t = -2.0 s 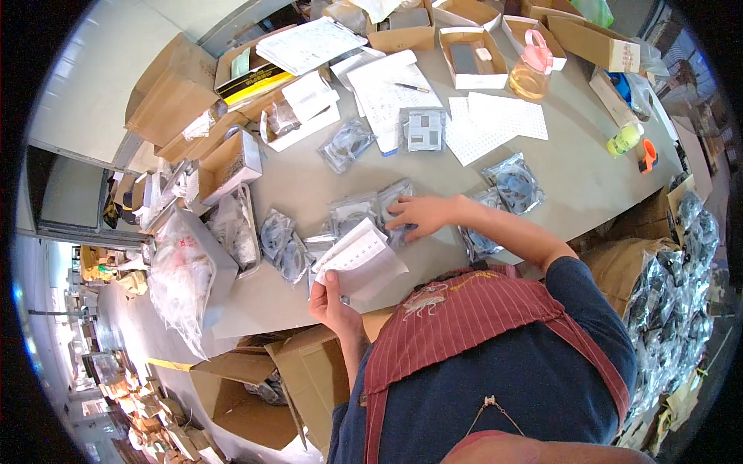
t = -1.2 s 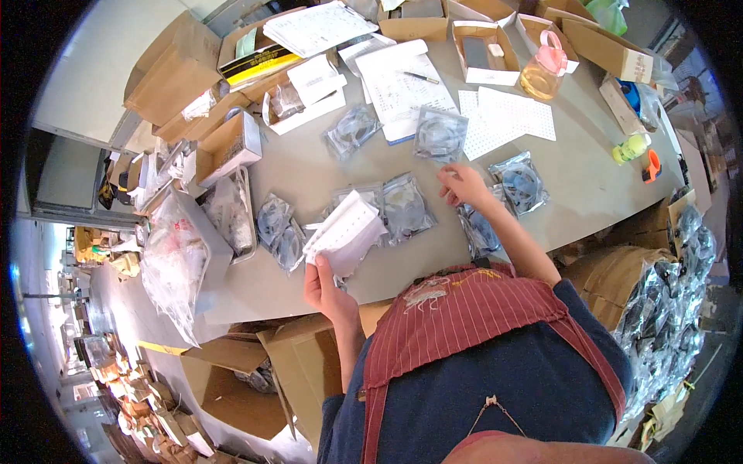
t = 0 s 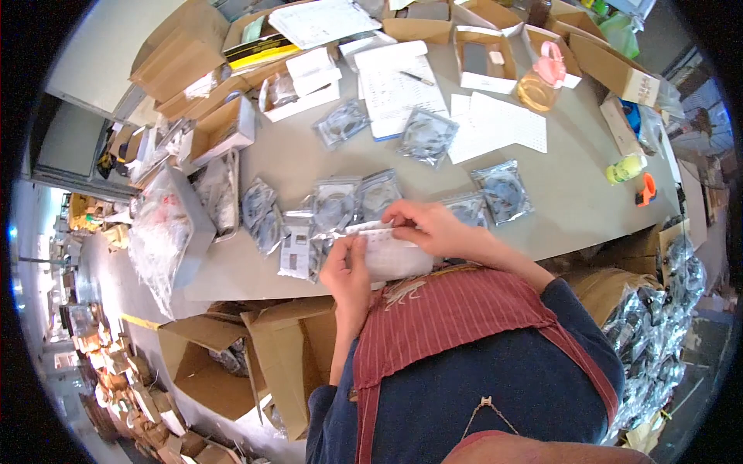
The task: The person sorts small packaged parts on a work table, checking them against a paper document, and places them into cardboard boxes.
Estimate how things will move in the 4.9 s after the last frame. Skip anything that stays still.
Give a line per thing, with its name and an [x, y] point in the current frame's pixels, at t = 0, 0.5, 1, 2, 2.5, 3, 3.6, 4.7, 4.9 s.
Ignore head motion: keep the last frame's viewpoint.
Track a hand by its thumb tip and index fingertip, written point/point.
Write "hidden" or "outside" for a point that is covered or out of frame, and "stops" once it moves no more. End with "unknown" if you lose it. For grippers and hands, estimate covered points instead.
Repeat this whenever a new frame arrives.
white sticker sheet: [392, 251] [389, 253] [391, 250] [345, 259] [345, 264] [348, 261] [352, 258] [358, 270] [353, 272]
left hand: [360, 238]/[360, 240] [368, 240]/[364, 246] [373, 237]/[371, 239] [299, 252]/[310, 255] [300, 255]/[311, 256] unknown
right hand: [399, 233]/[391, 218] [389, 238]/[383, 226] [394, 235]/[391, 224] [503, 197]/[506, 196] [478, 218]/[475, 214] [472, 226]/[468, 219] [446, 142]/[440, 134] [350, 245]/[340, 239] [342, 252]/[335, 245]

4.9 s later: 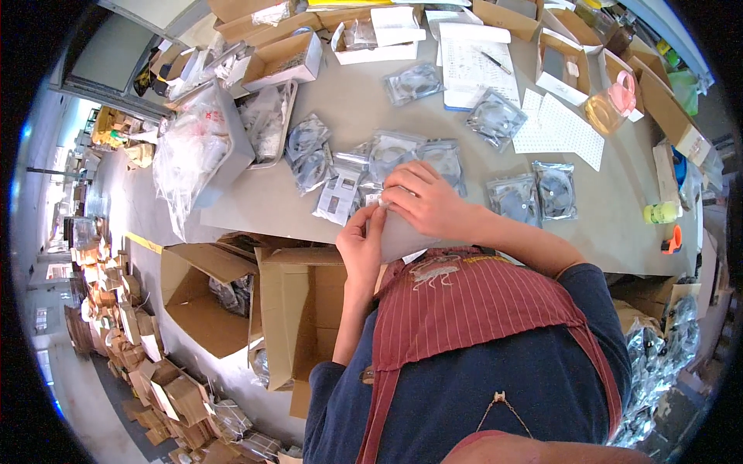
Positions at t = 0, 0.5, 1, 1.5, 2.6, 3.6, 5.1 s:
white sticker sheet: [398, 231] [329, 244] [343, 220] [332, 223] [374, 225] [378, 222] [382, 236]
silver anti-static parts bag: [442, 164] [439, 172] [458, 184] hidden [517, 199] stops
silver anti-static parts bag: [413, 82] [413, 82] [413, 82] [413, 88] [451, 158] stops
left hand: [379, 211]/[379, 209] [289, 226]/[295, 225] [309, 214]/[313, 213] [298, 230]/[306, 231] [352, 207]/[352, 208] [343, 205]/[348, 219] [359, 204]/[364, 220]
right hand: [394, 207]/[390, 197] [449, 165]/[451, 157] [457, 156]/[448, 143] [404, 117]/[397, 99] [374, 214]/[363, 190] [390, 211]/[385, 193] [390, 220]/[387, 213]

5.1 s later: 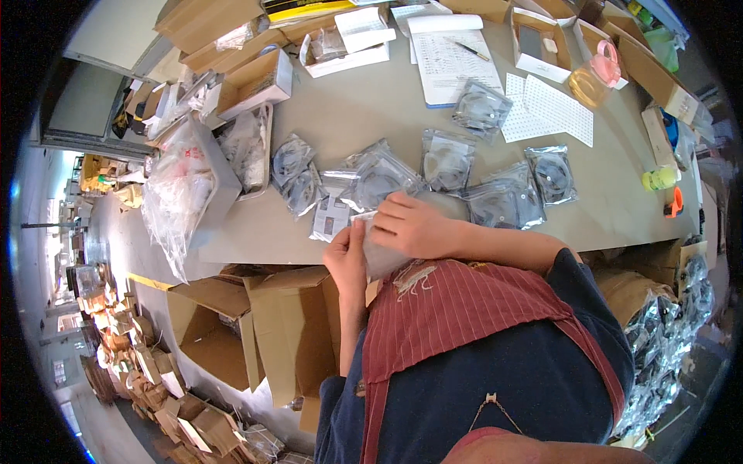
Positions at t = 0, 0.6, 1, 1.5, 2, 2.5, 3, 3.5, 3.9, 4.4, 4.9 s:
white sticker sheet: [383, 252] [320, 264] [316, 262] [335, 257] [331, 248] [335, 251] [316, 255] [296, 258] [311, 256] [333, 258] [359, 256]
silver anti-static parts bag: [384, 181] [384, 181] [384, 181] [371, 184] [382, 184] [381, 178] [394, 235] [383, 238] [426, 200] stops
silver anti-static parts bag: hidden hidden hidden hidden hidden hidden [372, 161] [372, 161] [365, 160] [375, 149] [397, 93]
left hand: [355, 222]/[363, 237] [270, 263]/[287, 260] [261, 269]/[279, 263] [283, 265]/[296, 262] [287, 256]/[300, 254] [294, 258]/[306, 255] [279, 267]/[289, 264] [266, 281]/[278, 276] [273, 273]/[283, 268] [296, 264]/[303, 260] [329, 241]/[327, 239]
right hand: [389, 235]/[384, 228] [444, 160]/[448, 157] [441, 160]/[445, 154] [394, 185]/[397, 170] [407, 164]/[407, 149] [404, 170]/[409, 153] [430, 174]/[426, 174] [401, 221]/[384, 202] [396, 177]/[364, 164] [395, 143]/[382, 125] [344, 229]/[332, 218]

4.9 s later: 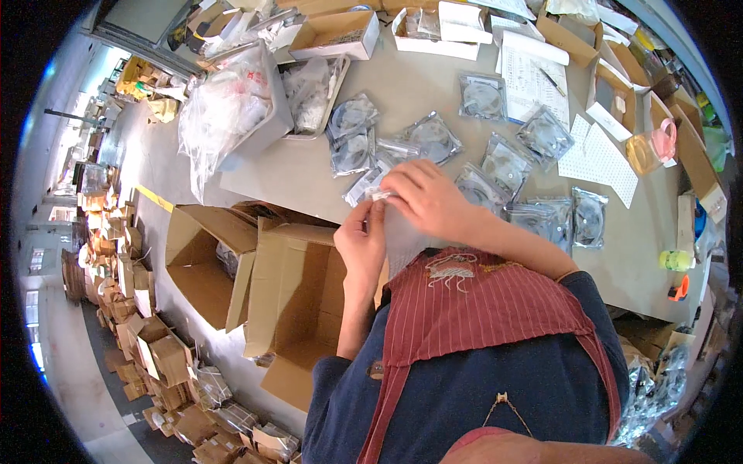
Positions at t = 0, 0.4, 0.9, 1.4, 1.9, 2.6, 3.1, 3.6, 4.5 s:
white sticker sheet: [402, 230] [408, 232] [426, 208] [427, 224] [374, 222] [335, 228] [334, 220] [329, 206] [372, 219]
silver anti-static parts bag: [431, 140] [431, 140] [431, 140] [431, 140] [431, 140] [425, 143] [441, 124] [443, 122] [444, 132]
left hand: [376, 205]/[372, 203] [387, 206]/[389, 203] [378, 202]/[388, 200] [395, 192]/[401, 198] [325, 213]/[331, 214] [282, 232]/[291, 233] [282, 221]/[291, 226] [287, 211]/[295, 218] [335, 214]/[340, 219]
right hand: [398, 197]/[392, 183] [404, 203]/[397, 193] [419, 162]/[416, 156] [412, 186]/[402, 181] [458, 104]/[458, 99] [443, 142]/[454, 126] [466, 122]/[459, 103] [447, 128]/[460, 119] [453, 131]/[457, 120]

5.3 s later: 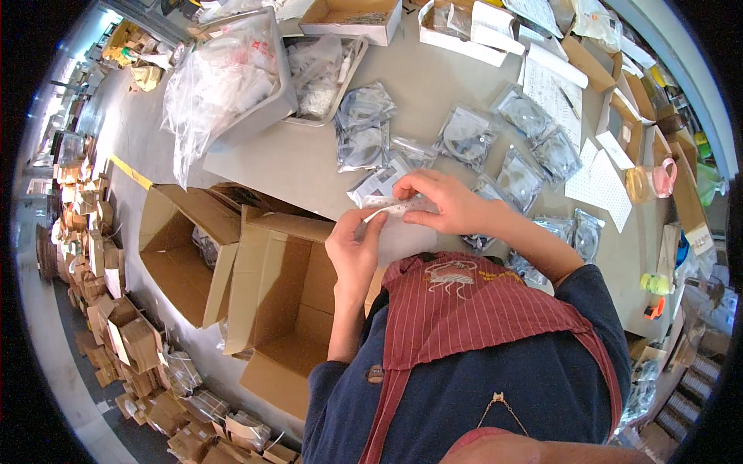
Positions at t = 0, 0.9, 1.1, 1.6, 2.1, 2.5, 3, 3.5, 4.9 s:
white sticker sheet: [403, 227] [337, 236] [336, 238] [338, 226] [343, 226] [343, 215] [333, 223] [342, 213] [380, 230]
silver anti-static parts bag: [381, 183] [383, 195] [407, 181] [433, 170] [477, 181] [442, 217] stops
left hand: [381, 218]/[376, 212] [293, 229]/[298, 227] [288, 232]/[294, 230] [298, 225]/[301, 222] [297, 224]/[301, 222] [306, 216]/[307, 211] [292, 230]/[298, 227] [301, 215]/[304, 210] [356, 210]/[351, 207]
right hand: [409, 217]/[404, 197] [399, 185]/[401, 183] [423, 170]/[426, 168] [405, 193]/[389, 156] [498, 189]/[509, 147] [488, 207]/[492, 175] [450, 216]/[446, 191] [414, 163]/[420, 164] [392, 199]/[389, 191]

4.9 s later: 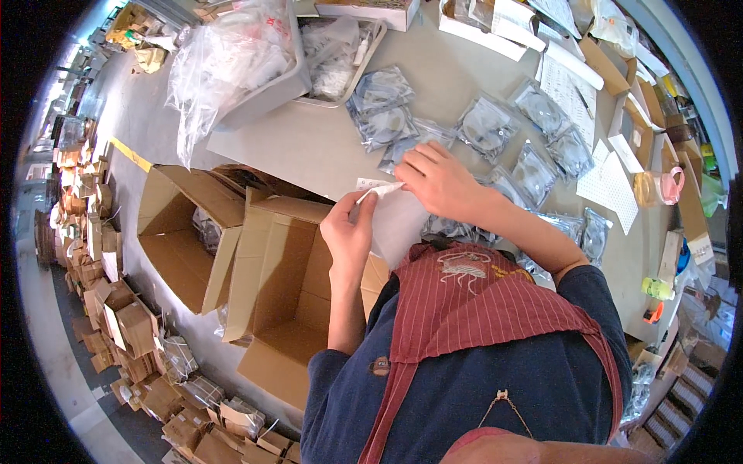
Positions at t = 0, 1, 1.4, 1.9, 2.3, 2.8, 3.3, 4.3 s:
white sticker sheet: [395, 218] [382, 210] [386, 210] stops
silver anti-static parts bag: [380, 90] [373, 94] [378, 95] [391, 102] [383, 101] [467, 75] stops
left hand: [370, 196]/[365, 193] [347, 180]/[352, 181] stops
right hand: [409, 187]/[407, 178] [386, 86]/[387, 86] [387, 92]/[387, 91] [420, 106]/[421, 105] [393, 109]/[390, 108] [462, 62]/[461, 63] [487, 74]/[487, 72] [407, 100]/[408, 89]

